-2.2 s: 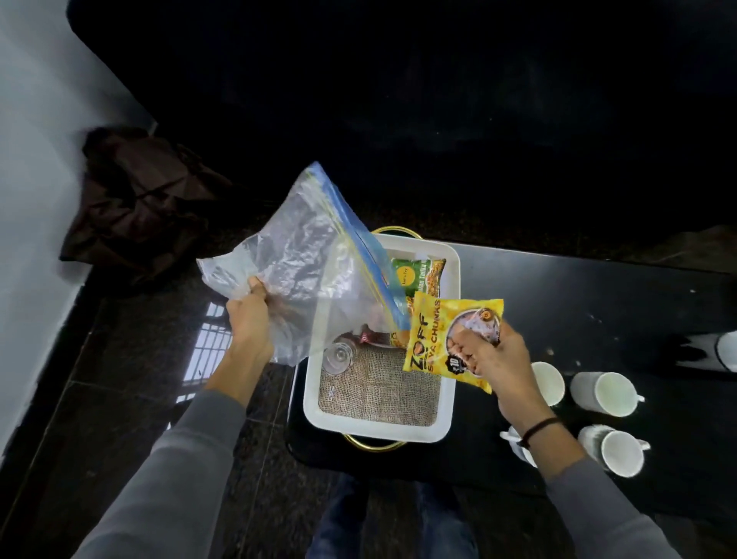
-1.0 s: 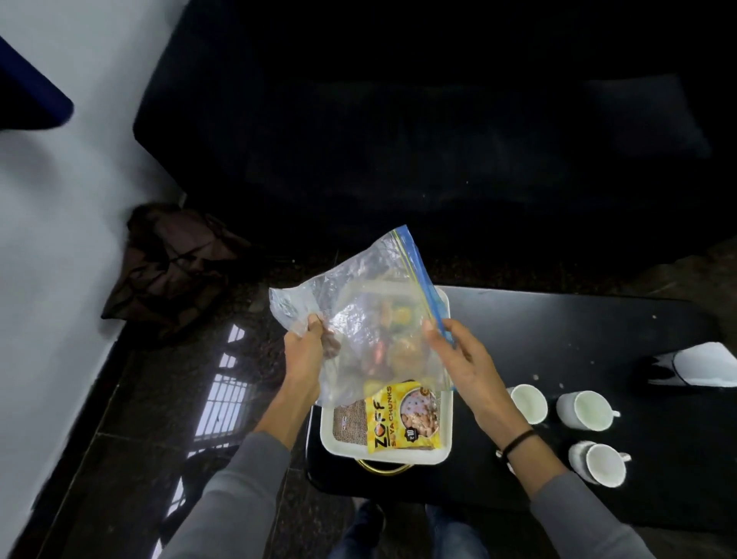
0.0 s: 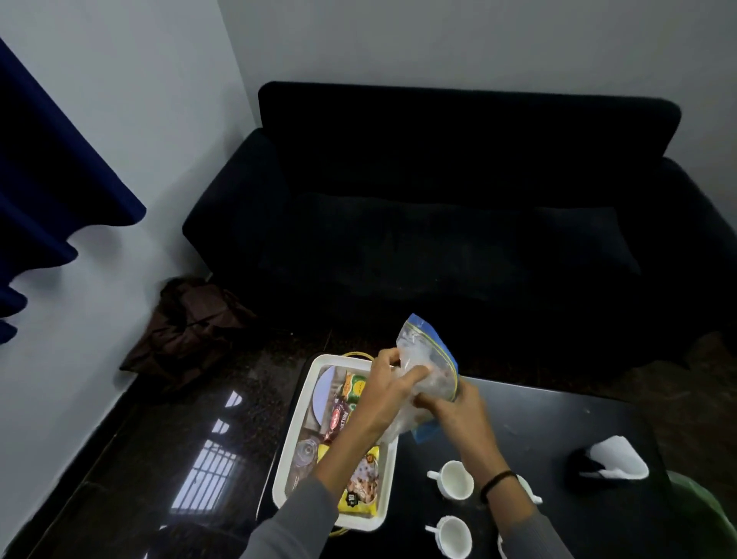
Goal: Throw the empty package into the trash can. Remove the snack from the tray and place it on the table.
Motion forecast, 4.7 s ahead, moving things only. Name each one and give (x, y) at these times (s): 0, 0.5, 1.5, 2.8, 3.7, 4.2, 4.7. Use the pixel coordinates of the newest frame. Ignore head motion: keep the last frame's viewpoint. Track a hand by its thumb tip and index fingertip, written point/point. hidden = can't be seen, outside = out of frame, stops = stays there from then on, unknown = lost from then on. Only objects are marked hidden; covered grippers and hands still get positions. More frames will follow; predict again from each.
clear zip bag with blue seal: (421, 375) (414, 414) (476, 433) outside (732, 553) (691, 528) (691, 528)
left hand: (430, 367)/(415, 355) (446, 361)/(427, 371) (468, 370)/(463, 374) outside (726, 542)/(722, 530) (728, 538)/(722, 531) (714, 544)/(720, 542)
right hand: (416, 403)/(422, 383) (417, 400)/(417, 380) (455, 460)/(490, 382) outside (736, 549)/outside (723, 549)/(726, 548) (727, 541)/(734, 541)

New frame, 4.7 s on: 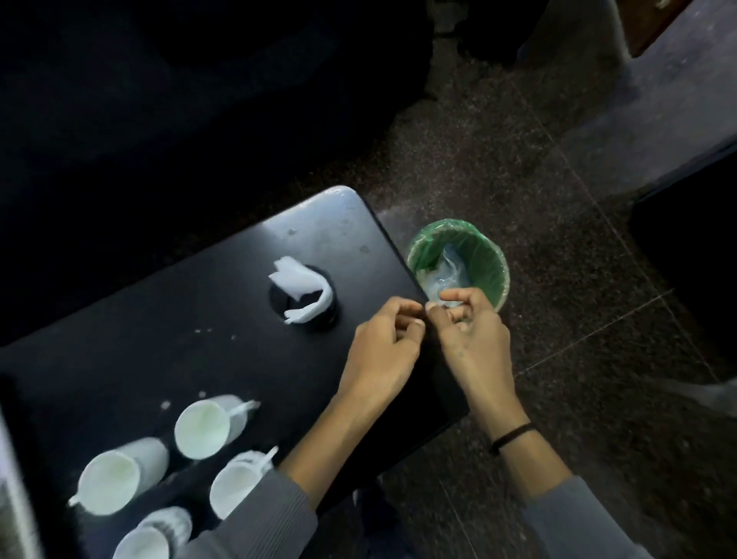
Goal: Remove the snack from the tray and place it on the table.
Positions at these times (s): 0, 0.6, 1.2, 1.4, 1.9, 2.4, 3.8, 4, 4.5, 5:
yellow Zoff soya chunks packet: outside outside outside outside outside outside (46, 381) (47, 386) (29, 387) (29, 387)
left hand: (419, 323)/(426, 312) (41, 467)/(52, 442) outside outside outside outside (42, 399)/(23, 358) (46, 407)/(24, 367) outside outside
right hand: (433, 304)/(441, 297) (39, 460)/(56, 442) outside outside outside outside (60, 389)/(67, 354) (59, 396)/(68, 355) outside outside

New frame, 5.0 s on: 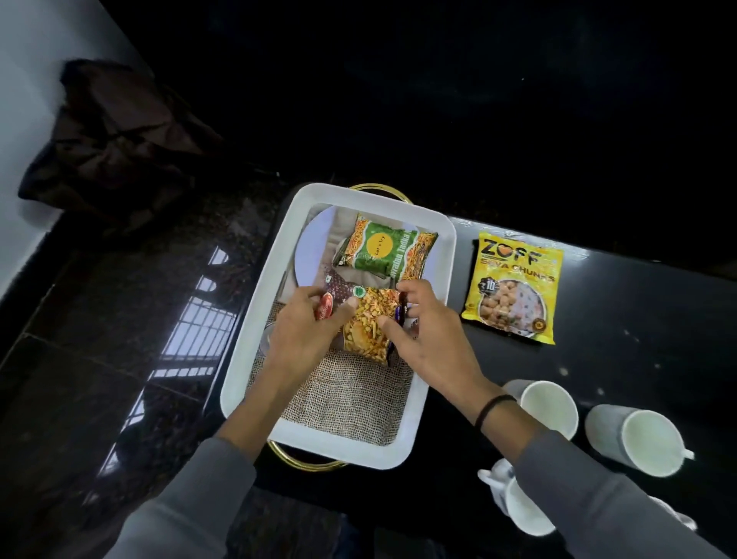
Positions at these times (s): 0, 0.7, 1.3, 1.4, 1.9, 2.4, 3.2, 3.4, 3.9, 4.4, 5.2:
brown Haldiram's mixture packet: (362, 318) (384, 307) (452, 290) (495, 260) (547, 301) (611, 303) (613, 293) stops
green snack packet: (386, 249) (386, 249) (386, 249) (386, 249) (386, 249) (386, 249) (386, 249) (386, 249) (380, 253) (396, 253) (597, 293)
left hand: (357, 296)/(329, 295) (378, 314)/(367, 300) (451, 287)/(414, 232) (451, 270)/(414, 235) (546, 286)/(525, 262) (594, 294)/(564, 264) (563, 295)/(581, 266) (507, 279)/(513, 245) (367, 260)/(356, 269) (400, 275)/(380, 253) (610, 279)/(588, 281)
right hand: (378, 315)/(394, 287) (389, 321)/(397, 297) (451, 315)/(450, 284) (478, 284)/(478, 270) (569, 294)/(543, 291) (630, 298)/(637, 303) (586, 300)/(588, 284) (530, 280)/(531, 267) (409, 245)/(405, 243) (399, 254)/(418, 252) (623, 282)/(592, 275)

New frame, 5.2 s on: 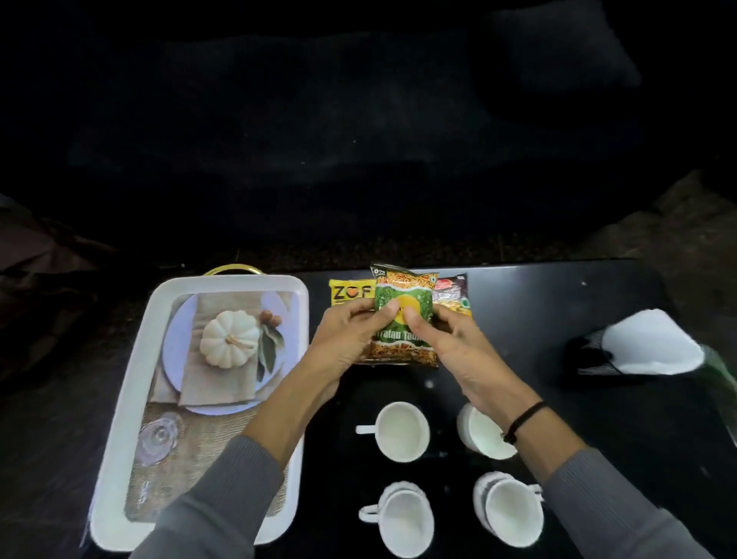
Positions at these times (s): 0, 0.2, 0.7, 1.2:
green snack packet: (402, 315) (467, 313) (505, 311) (506, 312)
left hand: (400, 302)/(393, 306) (463, 306)/(459, 307) (502, 315)/(491, 299) (486, 320)/(486, 302)
right hand: (402, 304)/(405, 298) (475, 306)/(470, 307) (526, 306)/(524, 308) (519, 323)/(528, 309)

